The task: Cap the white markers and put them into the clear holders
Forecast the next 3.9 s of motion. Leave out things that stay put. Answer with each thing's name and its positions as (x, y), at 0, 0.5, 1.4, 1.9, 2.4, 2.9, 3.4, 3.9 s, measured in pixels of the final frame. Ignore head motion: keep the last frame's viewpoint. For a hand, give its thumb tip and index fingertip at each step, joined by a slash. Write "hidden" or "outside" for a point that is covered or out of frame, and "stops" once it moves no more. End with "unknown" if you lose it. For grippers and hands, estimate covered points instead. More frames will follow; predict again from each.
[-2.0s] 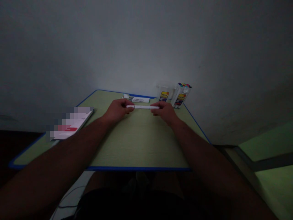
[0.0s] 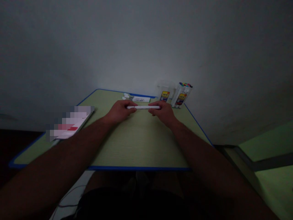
left hand: (136, 110)/(137, 107) (135, 107)/(134, 104) (134, 105)/(134, 102) (133, 104)/(134, 100) (132, 102)/(131, 100) (134, 103)/(132, 100) (138, 107)/(136, 103) (135, 106)/(134, 103)
right hand: (148, 110)/(149, 105) (154, 102)/(156, 103) (153, 102)/(156, 104) (154, 103)/(156, 105) (157, 103)/(157, 104) (155, 103)/(156, 106) (154, 108)/(153, 109) (155, 108)/(153, 107)

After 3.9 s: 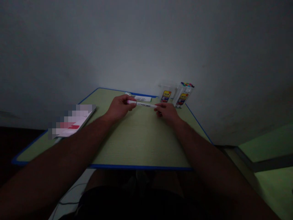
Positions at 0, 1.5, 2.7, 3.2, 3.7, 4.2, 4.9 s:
white marker with pink end: (143, 104) (141, 105) (140, 100) (135, 101) (135, 103) (141, 107) (147, 103)
left hand: (136, 105)/(136, 102) (137, 106)/(135, 104) (134, 102)/(132, 98) (137, 102)/(136, 101) (138, 102)/(137, 103) (140, 107)/(139, 111) (134, 103)/(133, 103)
right hand: (156, 108)/(154, 106) (152, 108)/(153, 106) (153, 105)/(155, 106) (147, 113)/(148, 112) (148, 109)/(150, 111) (150, 104)/(152, 105) (156, 101)/(159, 103)

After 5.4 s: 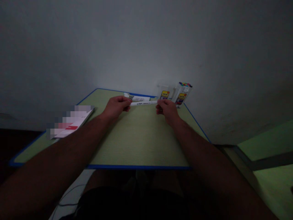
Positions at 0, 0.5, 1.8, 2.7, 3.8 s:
white marker with pink end: (146, 103) (145, 104) (144, 104) (146, 103) (204, 76)
left hand: (131, 103)/(131, 103) (132, 103)/(131, 102) (134, 106)/(130, 102) (133, 108)/(132, 105) (136, 115)/(136, 113)
right hand: (157, 101)/(157, 103) (157, 103)/(157, 102) (153, 102)/(157, 104) (156, 99)/(159, 99) (224, 66)/(227, 64)

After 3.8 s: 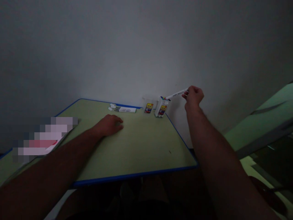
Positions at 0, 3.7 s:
white marker with pink end: (178, 94) (172, 90)
right hand: (190, 87)/(192, 87) (179, 80)/(180, 79)

